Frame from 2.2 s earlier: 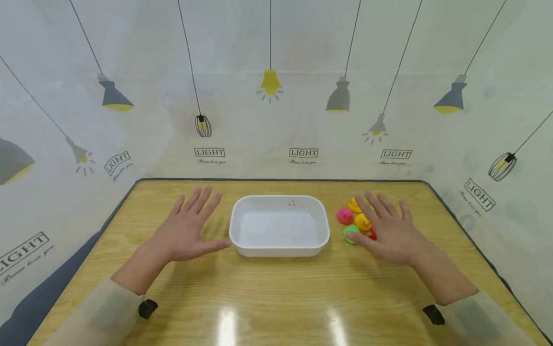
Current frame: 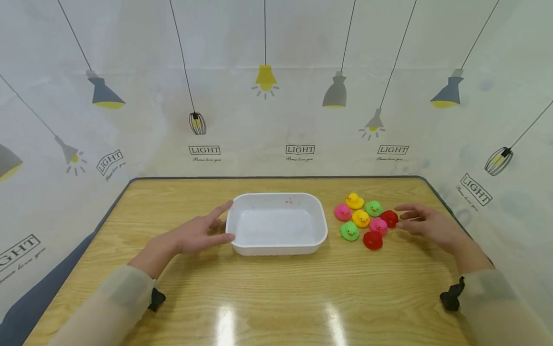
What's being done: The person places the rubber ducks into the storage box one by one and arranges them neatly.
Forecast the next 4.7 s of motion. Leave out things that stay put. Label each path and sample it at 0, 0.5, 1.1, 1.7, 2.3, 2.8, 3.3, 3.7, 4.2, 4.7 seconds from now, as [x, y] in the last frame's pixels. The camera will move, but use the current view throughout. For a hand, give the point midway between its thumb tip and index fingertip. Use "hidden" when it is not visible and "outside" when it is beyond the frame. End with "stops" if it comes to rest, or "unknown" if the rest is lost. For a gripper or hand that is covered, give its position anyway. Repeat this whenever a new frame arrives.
red rubber duck: [390, 218] [390, 218] [389, 217] [390, 216] [394, 211] [365, 201] [319, 204] [289, 202] [261, 205] [250, 212]
right hand: [390, 213] [387, 214] [385, 214] [384, 215] [388, 209] [363, 201] [319, 204] [290, 202] [263, 204] [252, 208]

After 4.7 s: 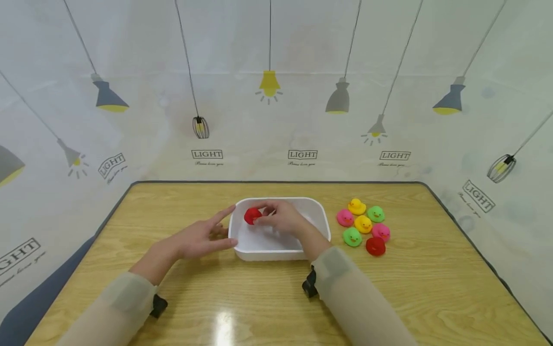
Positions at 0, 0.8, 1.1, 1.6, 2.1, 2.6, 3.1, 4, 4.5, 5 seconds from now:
right hand: [254, 213] [255, 220] [255, 220] [256, 221] [256, 220] [257, 218] [265, 200] [367, 218] [380, 227] [377, 231]

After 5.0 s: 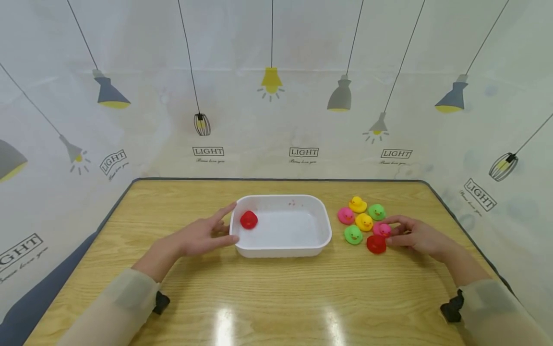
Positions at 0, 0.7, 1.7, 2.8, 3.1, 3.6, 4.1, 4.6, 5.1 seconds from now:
pink rubber duck: [382, 230] [381, 229] [386, 219] [307, 209] [291, 208] [271, 209] [264, 211] [267, 219] [267, 219]
right hand: [378, 229] [377, 227] [381, 216] [308, 209] [292, 209] [273, 209] [266, 210] [268, 217] [268, 217]

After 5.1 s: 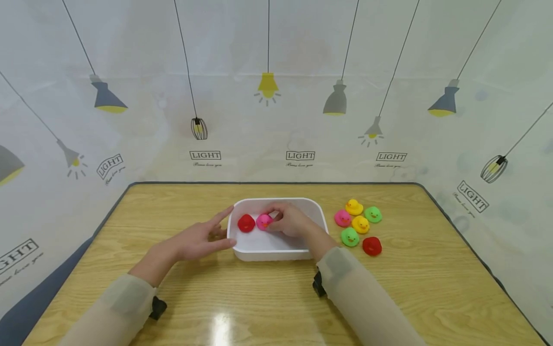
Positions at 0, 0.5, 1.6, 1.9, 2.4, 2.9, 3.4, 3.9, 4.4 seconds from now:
right hand: [265, 220] [265, 220] [268, 216] [279, 209] [326, 213] [369, 229] [375, 241] [370, 244] [368, 244]

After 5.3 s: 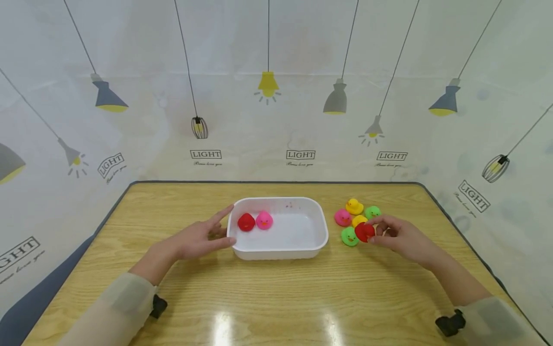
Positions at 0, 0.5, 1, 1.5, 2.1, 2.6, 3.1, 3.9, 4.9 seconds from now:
red rubber duck: [365, 232] [338, 220] [312, 210] [290, 209] [280, 214] [281, 218] stops
right hand: [363, 230] [338, 220] [313, 210] [292, 209] [282, 212] [282, 218] [284, 218] [287, 213] [350, 216]

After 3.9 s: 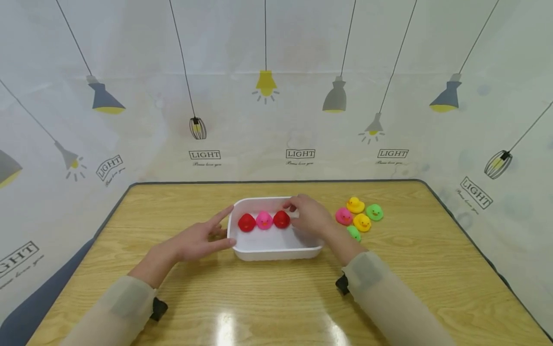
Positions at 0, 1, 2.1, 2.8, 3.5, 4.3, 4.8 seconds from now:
green rubber duck: [374, 211] [374, 211] [374, 211] [374, 212] [374, 211] [378, 198] [355, 193]
right hand: [288, 213] [351, 215] [372, 204] [370, 209] [369, 209] [374, 196] [352, 193]

